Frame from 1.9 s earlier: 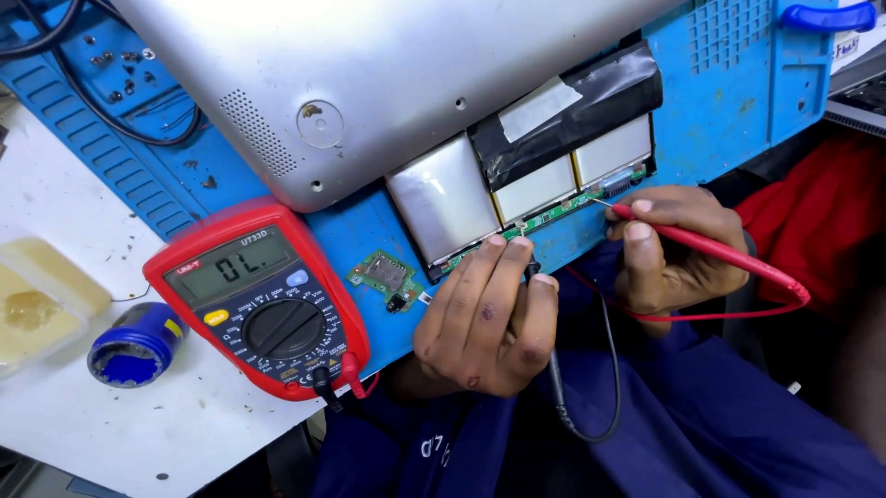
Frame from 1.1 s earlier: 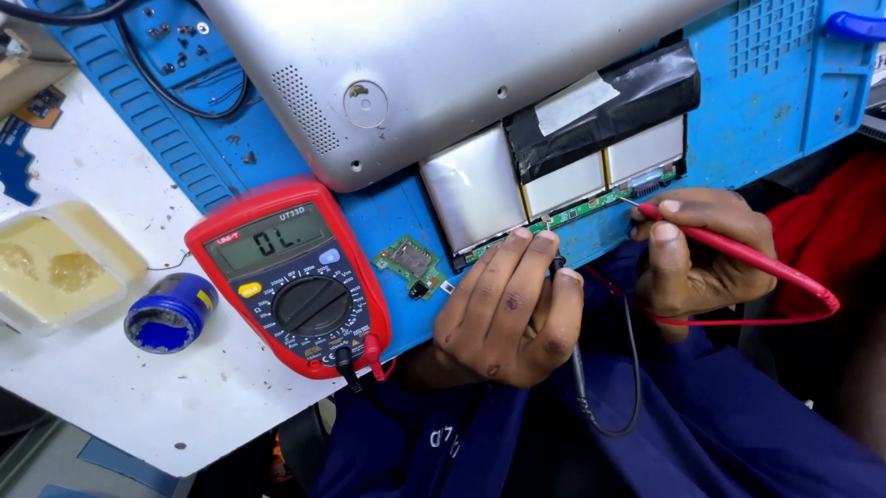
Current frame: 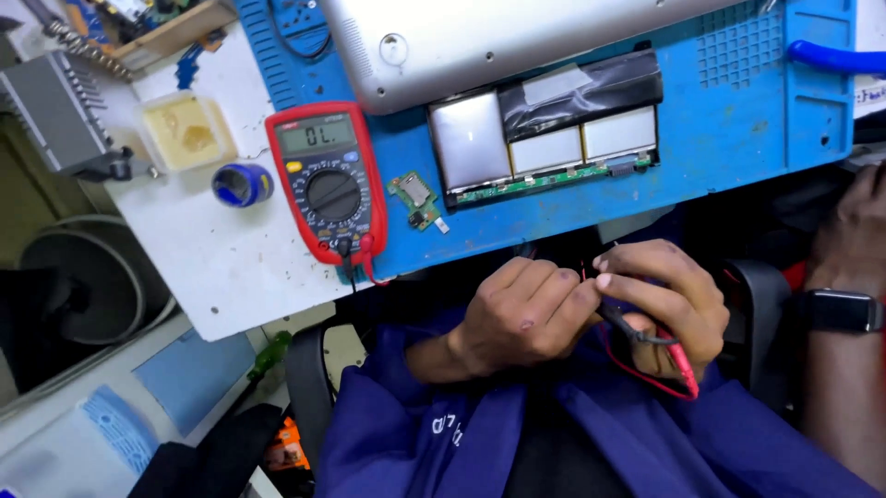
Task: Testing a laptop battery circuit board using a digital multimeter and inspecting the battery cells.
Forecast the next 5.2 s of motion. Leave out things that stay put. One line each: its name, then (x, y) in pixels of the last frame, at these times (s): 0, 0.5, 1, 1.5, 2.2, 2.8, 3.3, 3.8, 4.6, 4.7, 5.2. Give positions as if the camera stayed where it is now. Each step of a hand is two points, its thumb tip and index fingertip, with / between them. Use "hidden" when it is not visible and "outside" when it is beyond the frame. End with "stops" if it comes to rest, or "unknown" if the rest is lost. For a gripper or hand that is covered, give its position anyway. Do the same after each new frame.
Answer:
red multimeter probe: (671, 347) (794, 437) (722, 335) (684, 107) (659, 89) (659, 80) (808, 221) (792, 215) (815, 195) (808, 195) (847, 237)
black multimeter probe: (612, 315) (566, 291) (678, 309) (647, 105) (625, 92) (623, 94) (770, 194) (774, 186) (740, 192) (737, 193) (767, 211)
left hand: (603, 305)/(585, 292) (569, 323)/(542, 300) (609, 347)/(591, 306) (542, 186)/(533, 171) (561, 211)/(523, 189) (564, 210)/(558, 185) (555, 196)/(565, 187) (583, 179)/(596, 179) (580, 187)/(593, 183) stops
right hand: (631, 326)/(601, 280) (751, 404)/(728, 312) (680, 326)/(635, 282) (637, 82)/(625, 107) (603, 73)/(634, 50) (605, 73)/(640, 34) (822, 244)/(793, 176) (745, 203)/(788, 162) (780, 183)/(772, 189) (775, 185)/(758, 187) (824, 221)/(796, 210)

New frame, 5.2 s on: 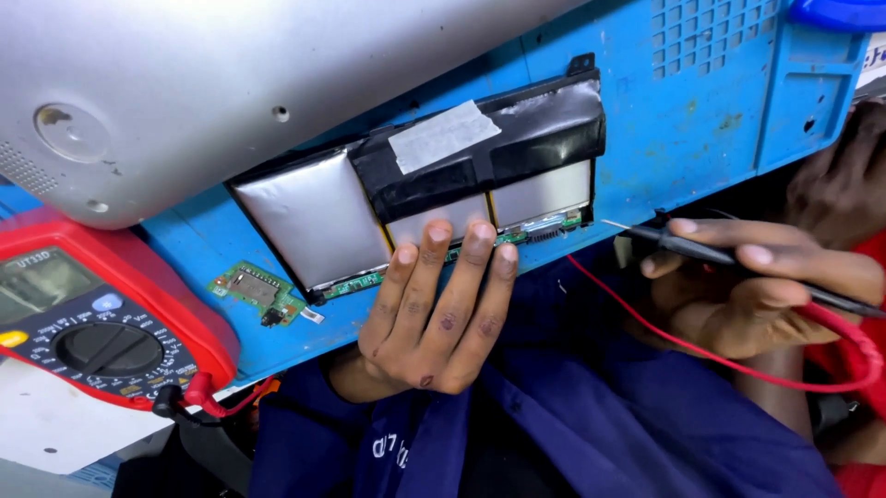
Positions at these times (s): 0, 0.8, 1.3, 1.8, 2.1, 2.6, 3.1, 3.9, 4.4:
red multimeter probe: (822, 317) (713, 360) (737, 467) (750, 451) (700, 375) (693, 255) (691, 273) (523, 278) (471, 280)
black multimeter probe: (727, 260) (674, 289) (731, 414) (818, 422) (740, 344) (740, 244) (745, 277) (730, 313) hidden
opened laptop battery with exposed cells: (426, 187) (426, 187) (446, 289) (445, 246) (460, 304) (472, 179) (467, 232) (455, 383) (484, 388)
left hand: (494, 258)/(514, 247) (481, 271)/(496, 277) (512, 416)/(517, 365) (481, 338)/(564, 324) (518, 412)/(556, 381) unknown
right hand: (798, 297)/(763, 256) (695, 285)/(628, 272) (731, 428)/(757, 394) (762, 419)/(826, 396) (642, 336)/(730, 307) (625, 175)/(640, 180) (617, 181)/(678, 219) (795, 291)/(743, 286) (500, 298)/(509, 291)

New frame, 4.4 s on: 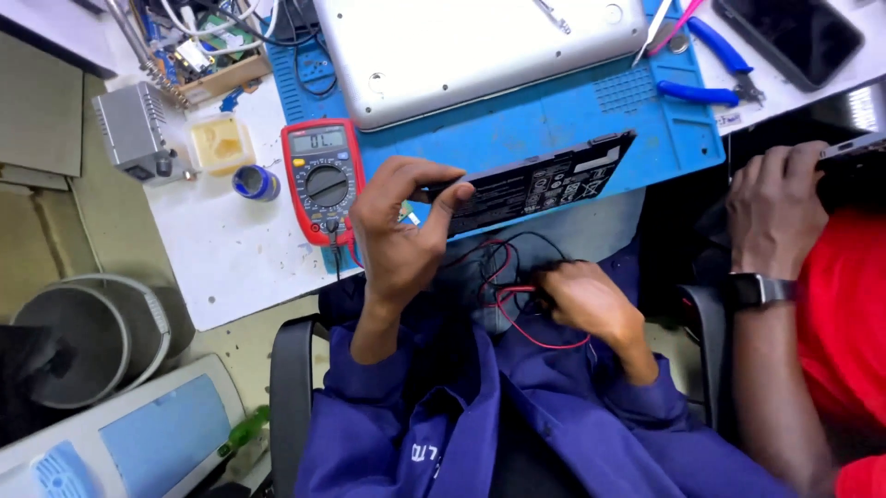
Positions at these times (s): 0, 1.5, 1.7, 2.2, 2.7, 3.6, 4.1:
red multimeter probe: (518, 289) (524, 269) (524, 269) (524, 269) hidden hidden hidden
opened laptop battery with exposed cells: (526, 187) (497, 177) (489, 184) (498, 168) (472, 128) (480, 140) (489, 146)
metal pry tool: (551, 14) hidden (548, 99) (569, 150) (470, 108) (511, 116) (506, 107)
left hand: (473, 178)/(462, 171) (443, 156)/(444, 146) (424, 168)/(440, 148) (461, 163)/(429, 107) (432, 124)/(435, 109) (427, 132)/(445, 127) (437, 137)/(454, 132)

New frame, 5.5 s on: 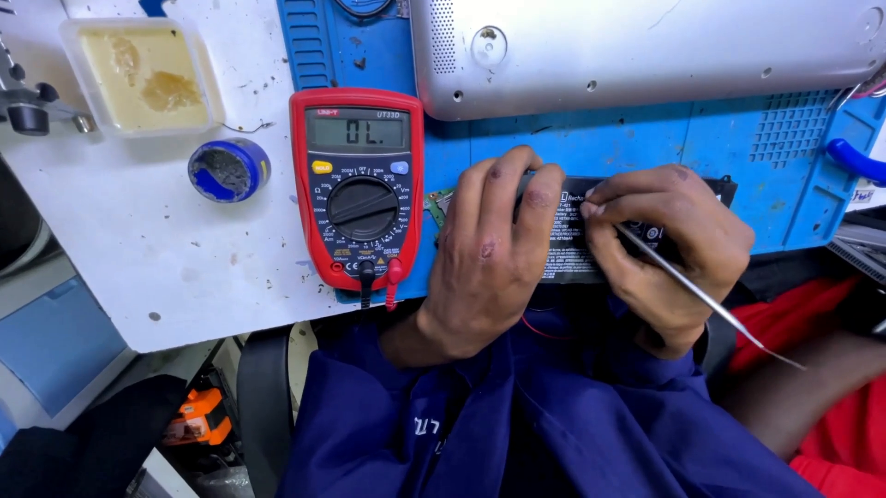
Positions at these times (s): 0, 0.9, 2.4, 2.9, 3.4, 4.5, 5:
opened laptop battery with exposed cells: (588, 228) (579, 227) (578, 228) (576, 226) (603, 226) (748, 311) (640, 274)
metal pry tool: (688, 285) (688, 273) (683, 269) (679, 269) (753, 315) (837, 439) (793, 413)
left hand: (534, 176)/(551, 173) (535, 176)/(552, 181) (539, 174)/(552, 181) (525, 173)/(552, 177) (530, 171)/(558, 175) (624, 308)/(657, 307) (525, 328)/(551, 304)
right hand: (586, 200)/(595, 218) (577, 191)/(596, 222) (574, 185)/(592, 217) (574, 187)/(591, 217) (652, 205)/(677, 237) outside/(834, 318) (802, 345)/(772, 305)

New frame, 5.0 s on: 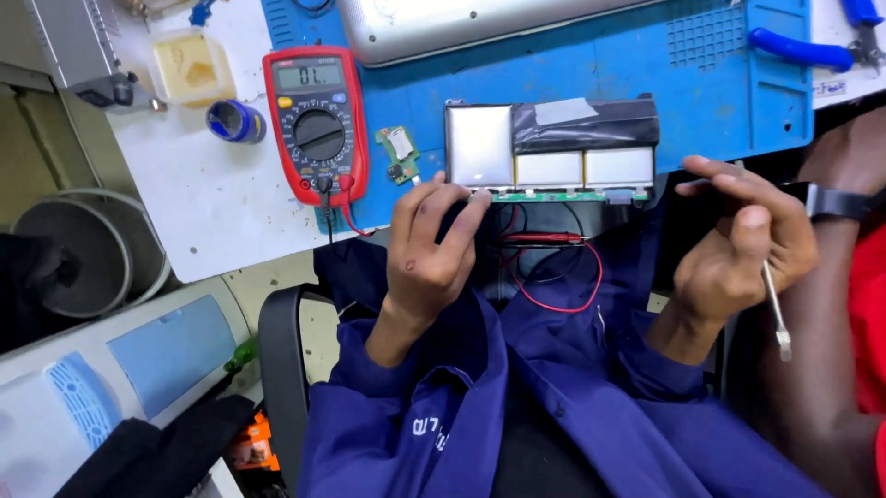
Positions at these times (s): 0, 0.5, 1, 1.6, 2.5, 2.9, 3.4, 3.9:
opened laptop battery with exposed cells: (551, 149) (552, 148) (556, 146) (542, 142) (550, 134) (558, 137) (568, 134) (564, 144)
metal pry tool: (771, 290) (719, 271) (675, 255) (615, 213) (579, 209) (541, 243) (779, 220) (798, 234)
left hand: (457, 212)/(483, 194) (475, 196)/(475, 190) (480, 198)/(468, 192) (476, 202)/(455, 193) (455, 196)/(456, 192) (454, 187)/(447, 178) (500, 200)/(504, 194) (583, 176)/(592, 184)
right hand: (751, 207)/(723, 183) (680, 217)/(720, 217) (653, 235)/(670, 203) (550, 211)/(550, 200) (526, 202)/(528, 194) (498, 234)/(490, 216) (757, 209)/(733, 203) (777, 209)/(745, 208)

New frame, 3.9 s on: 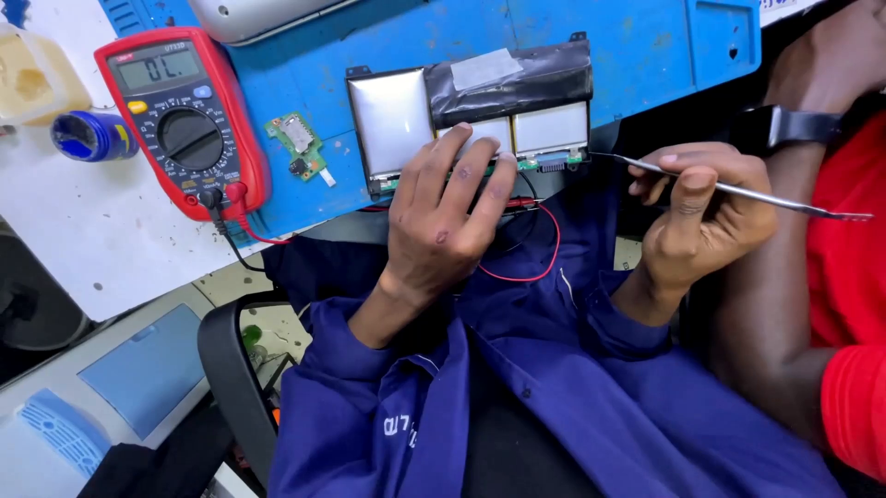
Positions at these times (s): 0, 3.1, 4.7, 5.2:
opened laptop battery with exposed cells: (471, 118) (438, 77) stops
metal pry tool: (734, 190) (614, 148) (622, 162) (663, 277)
intact black laptop battery: hidden hidden outside (418, 202)
left hand: (492, 154)/(506, 161) outside unknown
right hand: (707, 166)/(679, 164) (579, 112)/(579, 122) (588, 128)/(587, 135) (618, 271)/(627, 182)

